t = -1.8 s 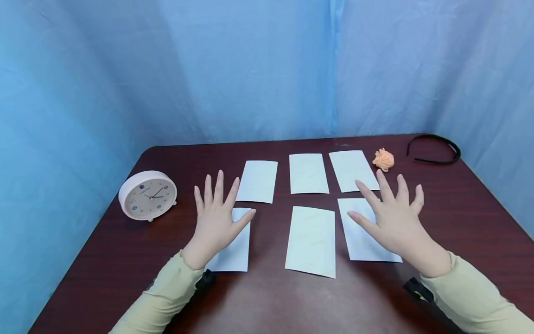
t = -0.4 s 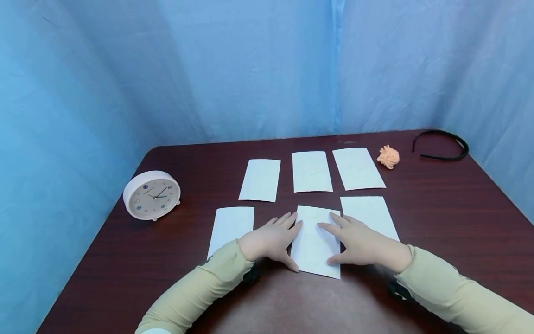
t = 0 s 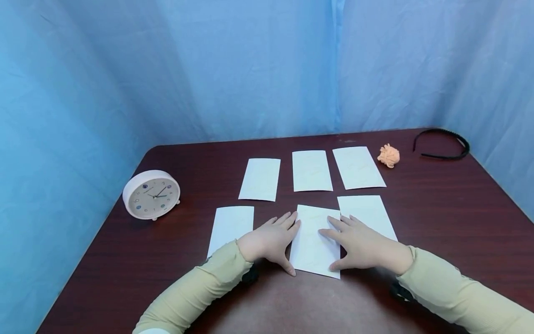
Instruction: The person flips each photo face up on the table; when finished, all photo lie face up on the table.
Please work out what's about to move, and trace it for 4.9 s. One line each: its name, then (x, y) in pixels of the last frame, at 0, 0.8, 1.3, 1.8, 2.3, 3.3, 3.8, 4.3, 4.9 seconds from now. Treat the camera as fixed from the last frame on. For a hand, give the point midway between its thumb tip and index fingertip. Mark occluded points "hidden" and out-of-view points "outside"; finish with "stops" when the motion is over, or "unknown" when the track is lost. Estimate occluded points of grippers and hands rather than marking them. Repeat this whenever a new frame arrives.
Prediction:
blue sunset road photo: (316, 240) (316, 240) (316, 231) (311, 224) (319, 202) (324, 167) (317, 158) (316, 162) (312, 169)
left hand: (303, 245) (300, 244) (298, 245) (297, 236) (299, 210) (299, 190) (296, 181) (295, 184) (287, 183)
right hand: (328, 248) (326, 258) (328, 245) (332, 222) (340, 197) (346, 174) (337, 172) (336, 173) (360, 158)

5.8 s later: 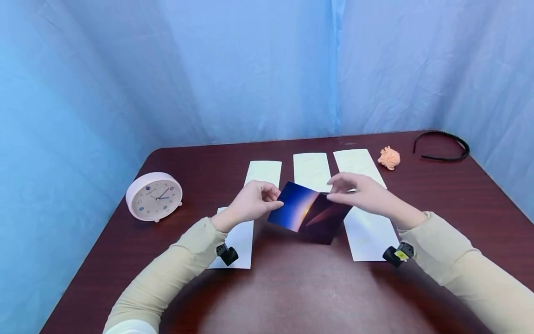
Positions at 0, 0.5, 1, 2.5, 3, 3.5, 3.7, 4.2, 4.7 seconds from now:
blue sunset road photo: (310, 212) (310, 221) (310, 212) (308, 182) (311, 200) (315, 219) (316, 224) stops
left hand: (286, 203) (288, 207) (286, 181) (289, 186) (293, 195) (298, 212) (297, 216) stops
right hand: (331, 191) (324, 207) (326, 202) (331, 183) (333, 198) (336, 216) (335, 222) stops

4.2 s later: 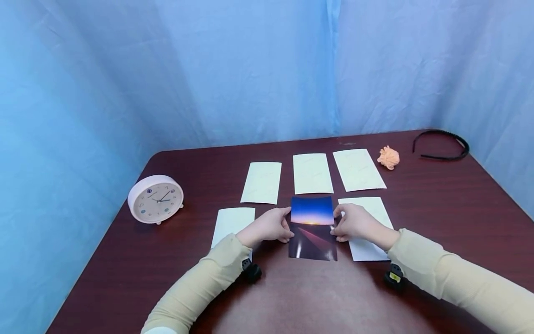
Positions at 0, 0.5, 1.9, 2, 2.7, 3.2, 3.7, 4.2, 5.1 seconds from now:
blue sunset road photo: (312, 228) (313, 227) (304, 218) stops
left hand: (296, 219) (297, 220) (303, 205) (307, 206) (352, 224) (368, 238) stops
right hand: (335, 226) (335, 226) (363, 211) (370, 214) (381, 230) (383, 237) (383, 240) stops

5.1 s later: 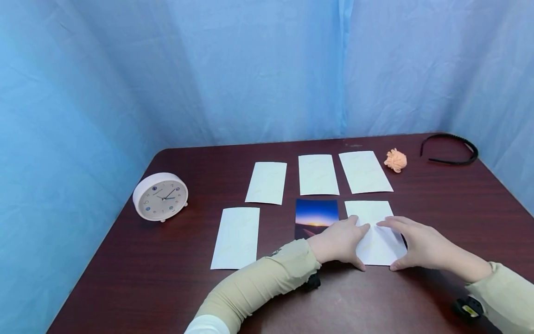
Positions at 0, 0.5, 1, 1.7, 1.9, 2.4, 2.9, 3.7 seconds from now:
pink photo with four silhouettes: (377, 232) (376, 232) (377, 233) (374, 214) (379, 211) (381, 200) (384, 180) (371, 171)
left hand: (371, 245) (372, 244) (369, 250) (366, 234) (364, 223) (362, 202) (355, 197) (344, 189)
right hand: (386, 246) (383, 246) (385, 247) (398, 216) (405, 205) (410, 200) (405, 187) (390, 185)

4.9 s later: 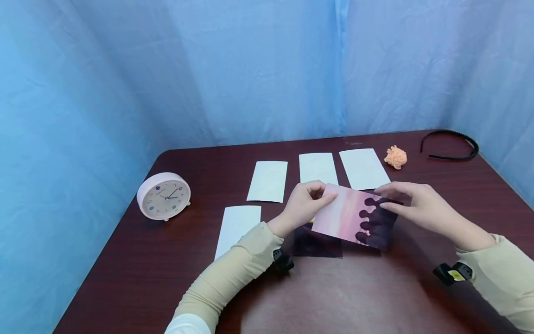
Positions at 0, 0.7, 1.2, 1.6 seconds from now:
pink photo with four silhouettes: (355, 216) (356, 219) (357, 205) (361, 178)
left hand: (336, 197) (343, 194) (320, 170) (325, 172)
right hand: (381, 199) (384, 212) (386, 203) (389, 187)

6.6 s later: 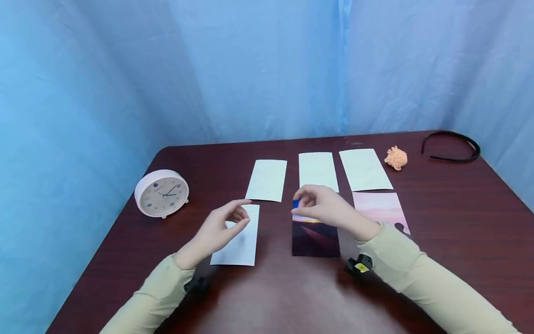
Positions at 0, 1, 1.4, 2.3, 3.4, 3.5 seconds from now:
white-backed photo with dark front: (239, 240) (239, 240) (239, 240) (236, 231) (239, 216) (238, 217)
left hand: (256, 211) (228, 240) (230, 243) (232, 242) (235, 224) (236, 225)
right hand: (299, 207) (258, 242) (260, 244) (260, 246) (257, 221) (257, 217)

